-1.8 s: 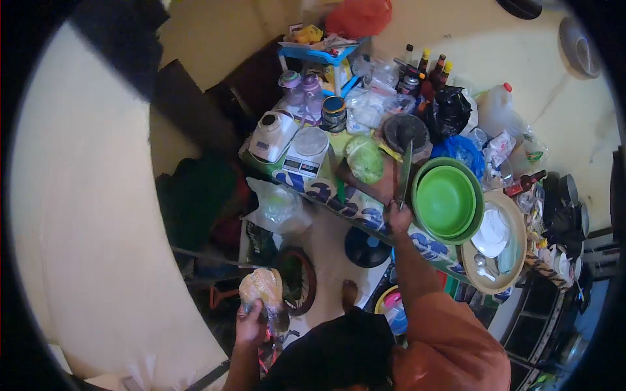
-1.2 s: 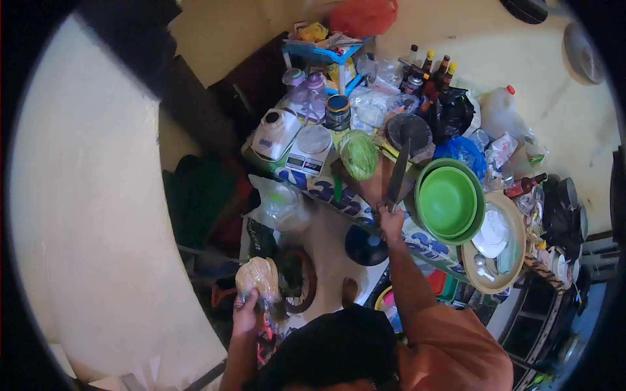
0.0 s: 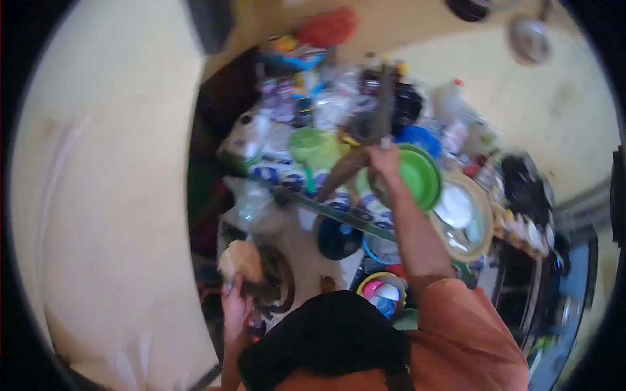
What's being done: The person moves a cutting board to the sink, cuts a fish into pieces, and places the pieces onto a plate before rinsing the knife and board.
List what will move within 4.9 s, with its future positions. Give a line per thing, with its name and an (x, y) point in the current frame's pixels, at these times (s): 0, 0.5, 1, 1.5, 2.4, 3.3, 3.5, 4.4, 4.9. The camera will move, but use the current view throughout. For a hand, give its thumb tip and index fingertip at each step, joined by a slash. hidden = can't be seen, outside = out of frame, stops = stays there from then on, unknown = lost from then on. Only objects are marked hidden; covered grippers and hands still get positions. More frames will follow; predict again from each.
large kitchen knife: (385, 112) (486, 350) outside hidden hidden (532, 382) outside outside outside
raw fish piece: (242, 265) (295, 298) (400, 384) outside (519, 386) (539, 357) (538, 360) (537, 357) (541, 362)
brown wooden cutting board: (341, 173) (428, 364) outside outside outside (534, 361) (534, 365) stops
white and blue plate with fish: hidden (533, 364) (533, 364) (533, 364) (533, 364) (530, 371) (522, 384) (517, 387) (517, 387)
left hand: (236, 274)/(238, 264) (281, 303)/(291, 291) (392, 390)/(397, 381) outside (523, 383)/(521, 381) (543, 354)/(541, 350) (541, 358)/(539, 355) (540, 355)/(537, 354) (543, 361)/(541, 359)
right hand: (367, 145)/(373, 147) (446, 367)/(445, 369) outside unknown

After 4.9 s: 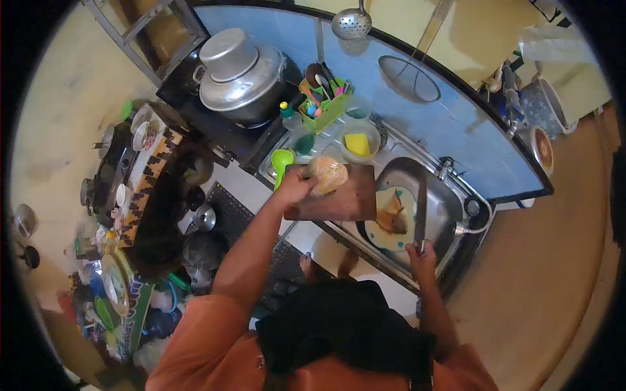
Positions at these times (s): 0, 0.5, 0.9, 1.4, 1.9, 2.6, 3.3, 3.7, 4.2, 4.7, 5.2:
large kitchen knife: (421, 215) (357, 220) (356, 218) (343, 215) (339, 212) (338, 205) (334, 202) (334, 199) (334, 200) (332, 184) (332, 194)
raw fish piece: (327, 177) (330, 189) (337, 190) (329, 192) (336, 194) (336, 192) (335, 191) stops
left hand: (320, 175)/(319, 171) (324, 186)/(312, 168) (329, 180)/(329, 161) (328, 177)/(328, 170) (330, 177)/(330, 174) (329, 180)/(327, 173) (327, 182)/(322, 172) (325, 180)/(319, 172) (329, 183)/(324, 169) (327, 181)/(323, 169) (327, 178)/(324, 176)
right hand: (412, 243)/(416, 245) (365, 251)/(369, 225) (362, 253)/(367, 227) (344, 245)/(355, 219) (336, 249)/(349, 222) (331, 243)/(344, 215) (334, 246)/(343, 216) (334, 241)/(340, 209) (336, 235)/(342, 204) (333, 227)/(342, 196) (329, 225)/(337, 196)

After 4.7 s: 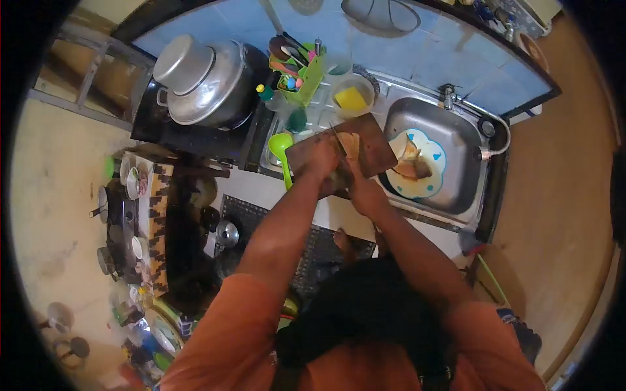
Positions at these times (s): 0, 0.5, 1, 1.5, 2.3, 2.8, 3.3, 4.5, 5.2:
large kitchen knife: (341, 149) (345, 159) (348, 159) (348, 154) (349, 153) (343, 148) (391, 172) (339, 166) (336, 160)
raw fish piece: (347, 152) (345, 151) (348, 151) (346, 145) (347, 146) (346, 143) (335, 150) (329, 162) (333, 154)
left hand: (334, 149)/(325, 139) (333, 146)/(329, 145) (332, 146)/(326, 141) (333, 140)/(324, 135) (334, 141)/(330, 136) (332, 139)/(329, 137) (328, 138)/(325, 133) (323, 163)/(318, 167) (329, 152)/(327, 156)
right hand: (359, 194)/(356, 158) (354, 194)/(351, 160) (360, 186)/(356, 152) (361, 181)/(359, 152) (366, 189)/(362, 153) (357, 182)/(351, 149) (401, 193)/(399, 161) (362, 204)/(350, 173) (359, 197)/(347, 165)

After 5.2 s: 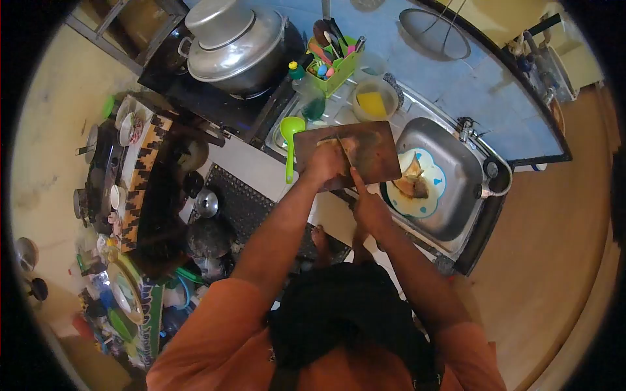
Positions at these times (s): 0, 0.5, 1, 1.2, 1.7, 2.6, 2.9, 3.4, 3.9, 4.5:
large kitchen knife: (347, 159) (349, 156) (348, 154) (352, 154) (371, 152) (403, 201) (404, 205) (382, 186) (346, 168) (348, 166)
left hand: (341, 149)/(336, 152) (341, 148)/(332, 150) (337, 148)/(332, 143) (303, 147)/(290, 140) (330, 169)/(341, 152) (348, 170)/(357, 146) (345, 163)/(349, 146) (329, 151)/(328, 142) (330, 156)/(324, 149) (331, 157)/(327, 153)
right hand: (360, 202)/(356, 167) (359, 199)/(359, 162) (357, 196)/(356, 161) (363, 194)/(362, 160) (382, 186)/(377, 153) (404, 235)/(412, 206) (406, 238)/(415, 207) (388, 217)/(394, 182) (357, 205)/(356, 171) (358, 204)/(356, 167)

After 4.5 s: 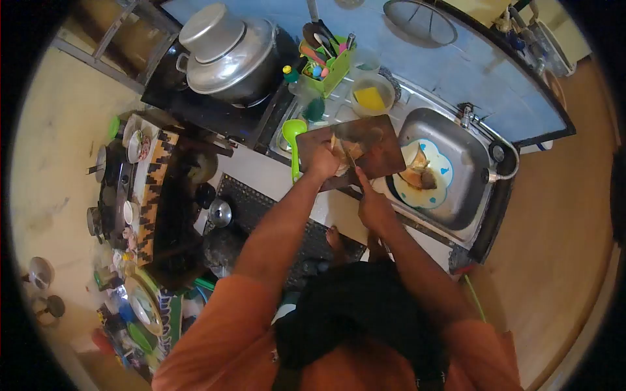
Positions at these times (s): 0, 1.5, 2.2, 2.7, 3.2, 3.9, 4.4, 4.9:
large kitchen knife: (351, 162) (396, 177) (378, 158) (377, 159) (367, 146) (371, 149) (376, 159) (371, 148)
raw fish piece: (345, 153) (342, 156) (334, 146) stops
left hand: (335, 155)/(331, 152) (331, 152)/(327, 150) (358, 158)/(357, 141) (358, 157)/(359, 144) stops
right hand: (364, 199)/(359, 162) (399, 197)/(404, 168) (388, 196)/(386, 163) (388, 197)/(385, 162) (381, 185)/(376, 151) (383, 189)/(380, 155) (385, 196)/(381, 161) (384, 191)/(382, 155)

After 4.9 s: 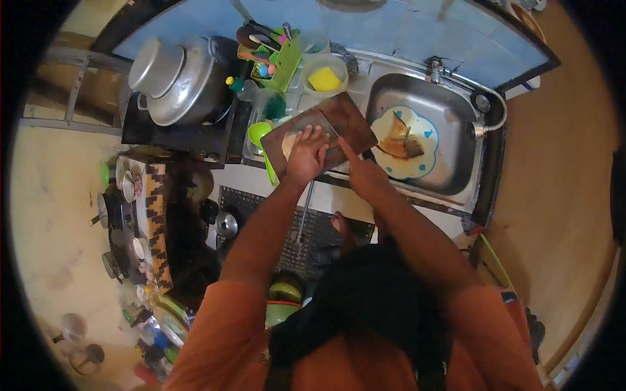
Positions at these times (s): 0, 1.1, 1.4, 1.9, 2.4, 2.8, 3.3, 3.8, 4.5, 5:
large kitchen knife: (334, 132) (345, 148) (341, 145) (328, 130) (341, 147) (339, 145) (406, 153) (459, 202) (550, 253) (550, 265)
raw fish piece: (296, 142) (296, 142) (295, 143) (294, 142) (294, 142) (291, 141) (282, 152) stops
dark fish scrap: hidden hidden hidden hidden hidden hidden (320, 141) (322, 146) (482, 179) hidden
left hand: (326, 143)/(328, 132) (324, 143)/(326, 131) (323, 145)/(326, 132) (322, 146)/(325, 134) (321, 144)/(324, 133) (319, 146)/(322, 136) (323, 134)/(319, 119) (328, 123)/(327, 120) (479, 185)/(480, 181) (506, 172)/(502, 168)
right hand: (359, 172)/(346, 136) (366, 182)/(352, 148) (363, 182)/(349, 148) (352, 168)/(338, 134) (361, 185)/(348, 150) (362, 189)/(350, 151) (412, 192)/(417, 150) (454, 239)/(470, 205) (535, 271)/(554, 260) (538, 282)/(551, 270)

